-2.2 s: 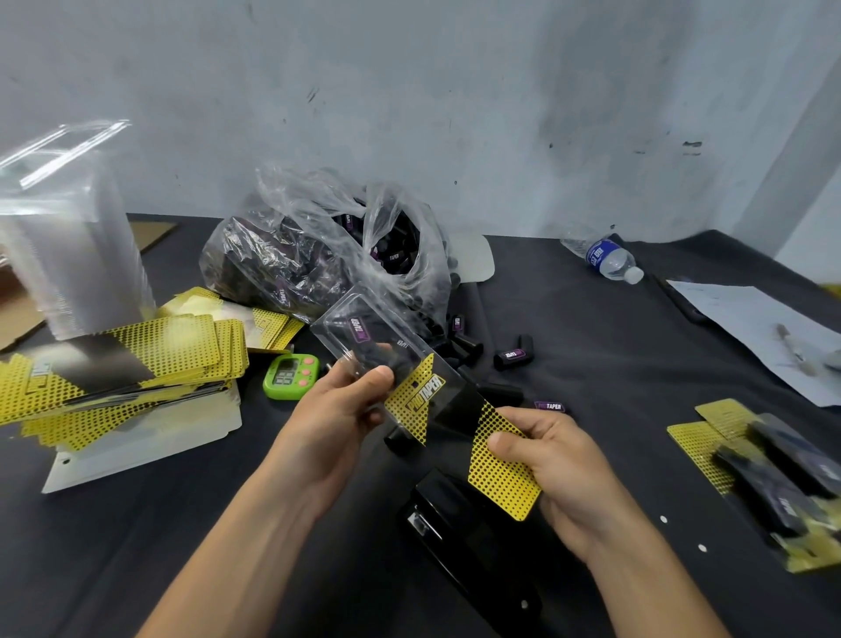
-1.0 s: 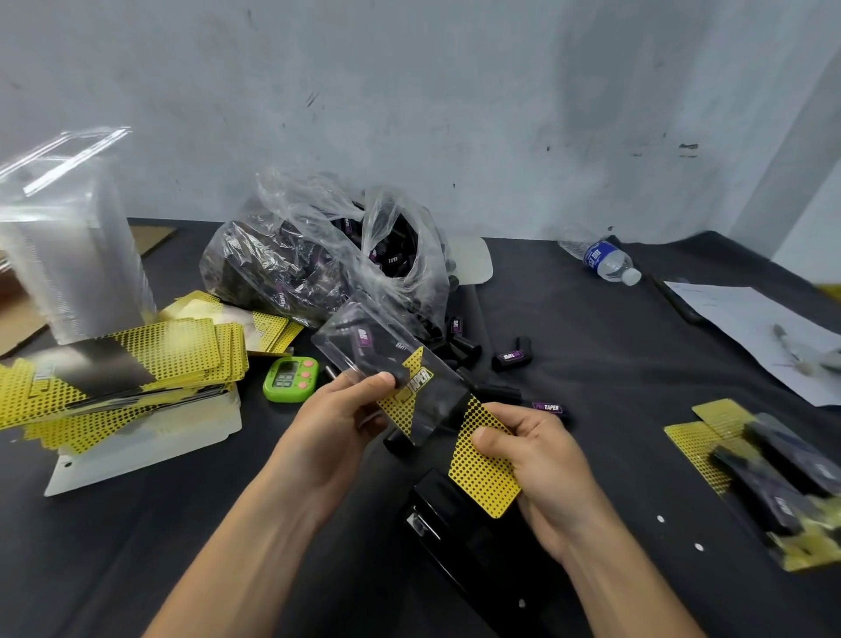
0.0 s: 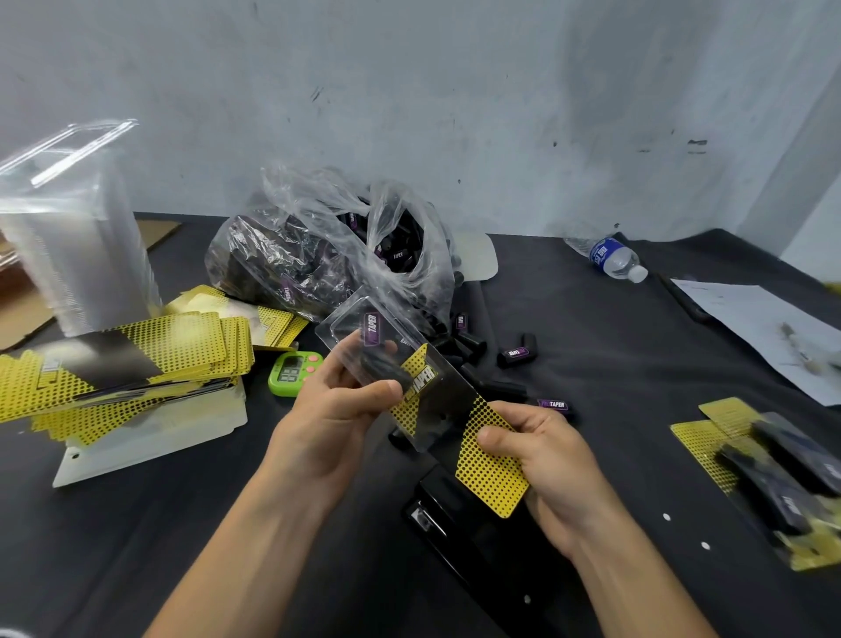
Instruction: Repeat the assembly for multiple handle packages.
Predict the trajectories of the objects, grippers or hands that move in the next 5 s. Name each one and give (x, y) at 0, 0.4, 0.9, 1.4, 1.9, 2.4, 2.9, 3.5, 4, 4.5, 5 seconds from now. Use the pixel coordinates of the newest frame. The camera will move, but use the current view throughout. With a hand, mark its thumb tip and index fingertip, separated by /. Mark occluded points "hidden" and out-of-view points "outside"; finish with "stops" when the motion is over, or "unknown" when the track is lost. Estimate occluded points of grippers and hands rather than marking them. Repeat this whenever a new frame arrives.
yellow and black backing card: (455, 429) (456, 431) (449, 424) (446, 426) (445, 425) (454, 425) (464, 386) (465, 395) (456, 403) (449, 397) (442, 394)
clear blister shell with black handle inside: (397, 368) (404, 375) (404, 381) (408, 382) (417, 384) (431, 396) (435, 376) (445, 392) (446, 402) (444, 394) (434, 393)
left hand: (404, 402)/(391, 337) (385, 369)/(396, 347) (399, 380)/(407, 358) (403, 380)/(415, 359) (388, 377)/(398, 345) (404, 397)/(402, 346) (409, 391)/(404, 355) (388, 380)/(401, 381) (390, 401)/(396, 417) (391, 389)/(405, 391) (380, 387)/(397, 382)
right hand: (472, 437)/(457, 414) (475, 438)/(460, 417) (472, 421)/(461, 387) (463, 416)/(450, 382) (469, 419)/(458, 382) (483, 441)/(463, 387) (484, 406)/(472, 387) (497, 406)/(482, 383) (499, 399)/(473, 384) (499, 387)/(470, 377) (498, 397)/(471, 384)

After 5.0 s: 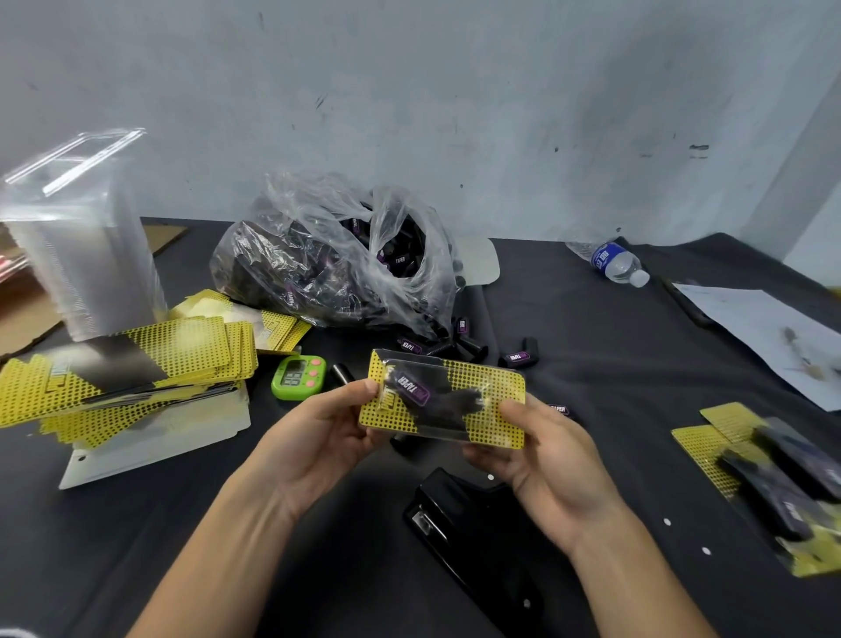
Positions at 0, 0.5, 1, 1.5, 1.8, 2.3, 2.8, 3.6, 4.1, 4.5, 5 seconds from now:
yellow and black backing card: (443, 399) (437, 396) (441, 393) (437, 392) (432, 387) (433, 382) (436, 398) (448, 375) (417, 392) (420, 389) (369, 372)
clear blister shell with black handle inside: (435, 397) (422, 393) (427, 393) (422, 392) (421, 384) (417, 380) (415, 397) (444, 361) (410, 373) (416, 373) (362, 353)
left hand: (382, 391)/(398, 386) (374, 386)/(391, 379) (377, 385)/(394, 374) (373, 385)/(391, 374) (364, 368)/(367, 370) (361, 375)/(373, 365) (364, 389)/(374, 375) (407, 393)/(407, 368) (398, 393)/(408, 380) (410, 400)/(423, 383) (365, 375)/(362, 355)
right hand: (498, 401)/(471, 388) (495, 412)/(474, 387) (504, 403)/(476, 403) (506, 410)/(475, 393) (495, 421)/(472, 391) (495, 410)/(473, 387) (488, 421)/(464, 394) (486, 405)/(484, 389) (451, 439)/(438, 415) (456, 437)/(438, 416) (431, 575)/(436, 473)

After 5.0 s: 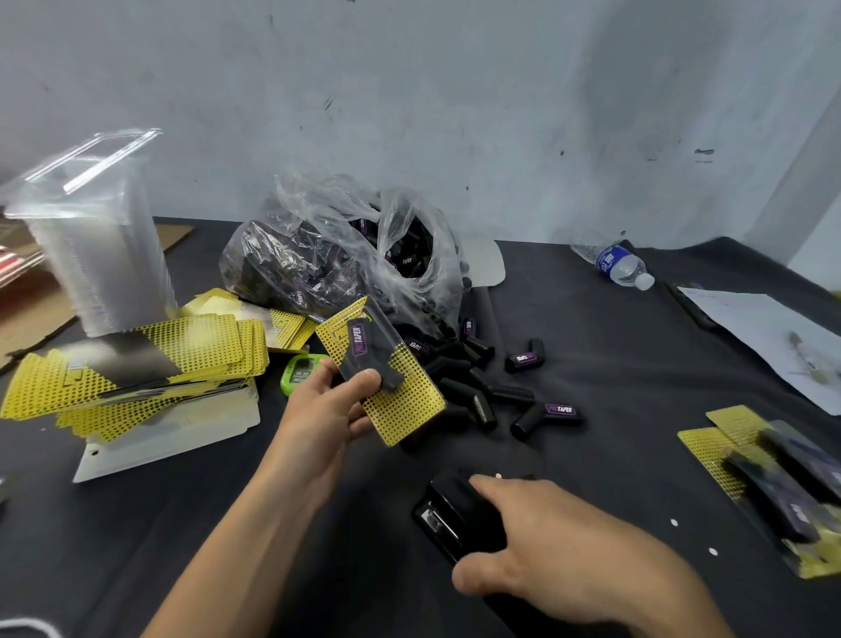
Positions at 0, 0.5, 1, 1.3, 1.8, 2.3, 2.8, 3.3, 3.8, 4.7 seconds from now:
yellow and black backing card: (378, 371) (374, 362) (393, 357) (421, 363) (425, 370) (423, 370) (423, 370) (431, 380) (381, 383) (481, 362)
clear blister shell with black handle inside: (372, 353) (366, 346) (389, 342) (419, 350) (424, 355) (421, 354) (421, 355) (431, 362) (378, 364) (486, 349)
black stapler: (470, 539) (485, 458) (462, 479) (460, 487) (461, 487) (458, 488) (460, 489) (469, 503) (452, 537) (456, 524)
left hand: (375, 374)/(372, 354) (367, 363)/(355, 342) (391, 370)/(384, 339) (416, 383)/(416, 348) (420, 386)/(425, 354) (419, 387)/(424, 355) (419, 385)/(423, 353) (428, 392)/(434, 363) (372, 370)/(376, 362) (432, 418)/(438, 384)
right hand: (442, 571)/(444, 471) (460, 412)/(451, 428) (428, 492)/(429, 421) (426, 505)/(432, 432) (425, 499)/(428, 432) (423, 499)/(426, 435) (423, 489)/(424, 435) (428, 471)/(429, 441) (422, 472)/(444, 420) (480, 409)/(464, 407)

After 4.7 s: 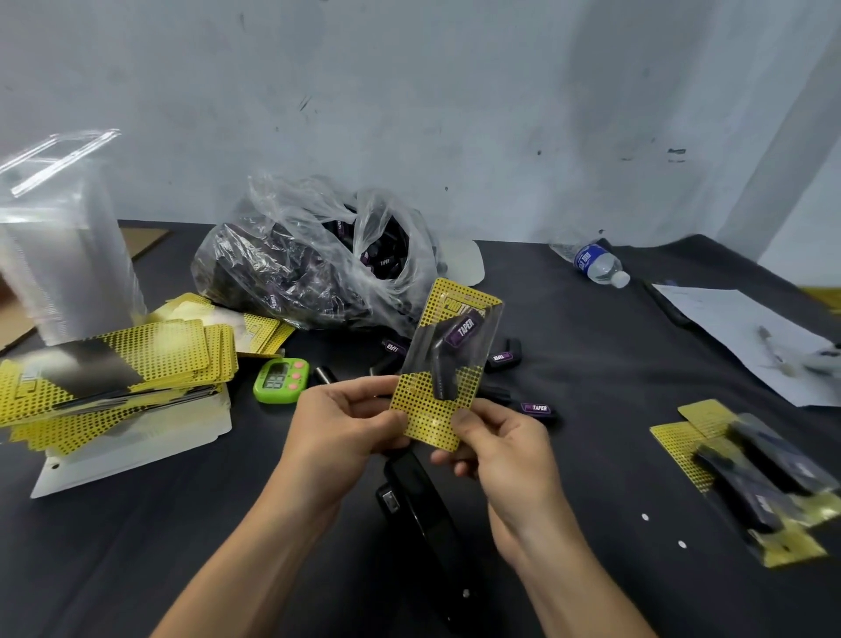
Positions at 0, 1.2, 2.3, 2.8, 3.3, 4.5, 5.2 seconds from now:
yellow and black backing card: (447, 364) (658, 421) (584, 382) hidden hidden hidden hidden
clear blister shell with black handle inside: (451, 351) (669, 408) (600, 370) hidden hidden hidden hidden
clear plastic blister shell: hidden hidden hidden hidden hidden (62, 122) (24, 172)
yellow and black backing card: (83, 367) (83, 367) (46, 365) (134, 356) (127, 359) stops
left hand: (405, 420)/(409, 386) (575, 465)/(598, 457) (207, 343)/(214, 326) (158, 364)/(162, 334) outside outside outside
right hand: (453, 410)/(437, 409) (609, 455)/(601, 452) (319, 361)/(302, 362) (186, 351)/(229, 321) (152, 263)/(181, 249) (89, 195)/(103, 199) (114, 198)/(100, 172)

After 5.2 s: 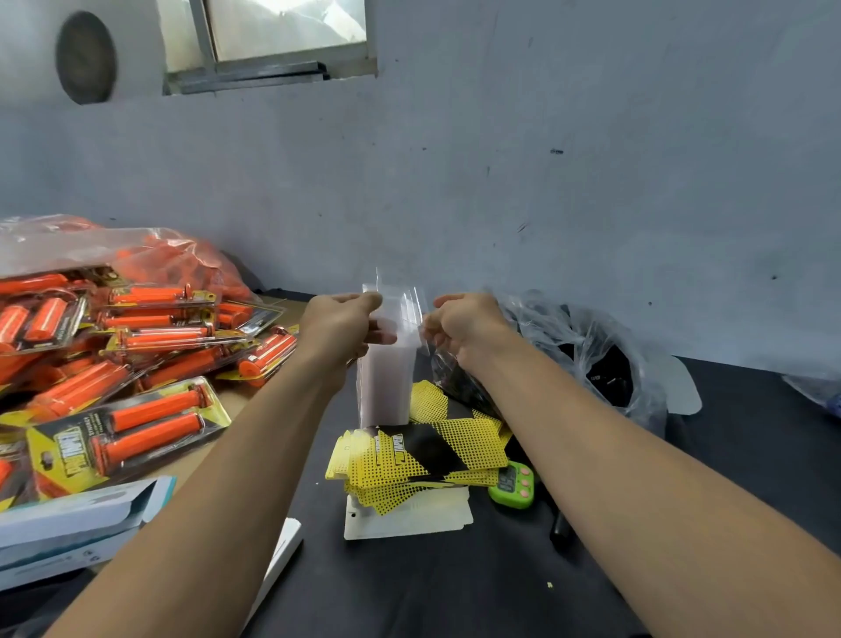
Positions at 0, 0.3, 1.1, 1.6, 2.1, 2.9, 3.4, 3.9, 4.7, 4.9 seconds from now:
clear plastic blister shell: (394, 313) (400, 304) (495, 475) (533, 576) (529, 564) (561, 574) (561, 573) (568, 575) (582, 558) (587, 548)
black angled handle with purple label: (561, 526) (561, 526) (561, 526) (561, 526) (552, 505) (640, 540) (616, 545) (630, 507) (631, 530) (620, 554)
left hand: (372, 299)/(376, 301) (371, 304)/(364, 300) (468, 400)/(508, 411) (500, 486)/(551, 521) (523, 499)/(552, 511) (545, 485)/(590, 515) (546, 486)/(592, 515) (551, 488)/(592, 514) (560, 498)/(585, 494) (594, 528)/(587, 492)
right hand: (437, 332)/(432, 313) (438, 333)/(439, 311) (533, 511)/(538, 499) (570, 493)/(549, 477) (545, 513)/(563, 506) (629, 544)/(629, 517) (615, 551)/(595, 521) (618, 516)/(614, 486) (618, 513)/(620, 485) (604, 536)/(608, 502)

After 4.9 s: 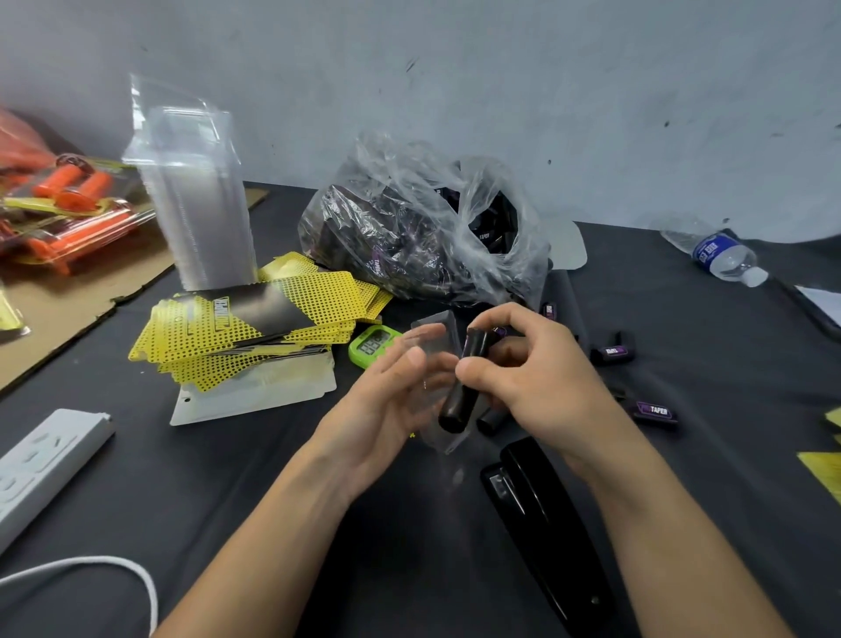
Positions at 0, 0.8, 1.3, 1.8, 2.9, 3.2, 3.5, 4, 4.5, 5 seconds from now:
clear plastic blister shell: (440, 384) (452, 402) (454, 398) (449, 397) (453, 366) (459, 354) (460, 339) (472, 326) (443, 393) (555, 371)
black angled handle with purple label: (467, 379) (448, 377) (450, 381) (438, 390) (455, 354) (462, 343) (463, 332) (486, 328) (448, 386) (636, 376)
left hand: (437, 355)/(450, 333) (437, 356)/(455, 341) (440, 362)/(449, 335) (439, 353)/(453, 345) (422, 354)/(432, 347) (429, 356)/(437, 342) (418, 353)/(422, 342) (408, 339)/(407, 338) (439, 384)/(439, 342) (552, 361)/(573, 357)
right hand: (454, 366)/(466, 334) (442, 399)/(455, 366) (448, 387)/(436, 335) (455, 429)/(422, 349) (474, 374)/(474, 347) (490, 363)/(490, 331) (494, 350)/(499, 328) (482, 351)/(487, 320) (473, 433)/(466, 378) outside

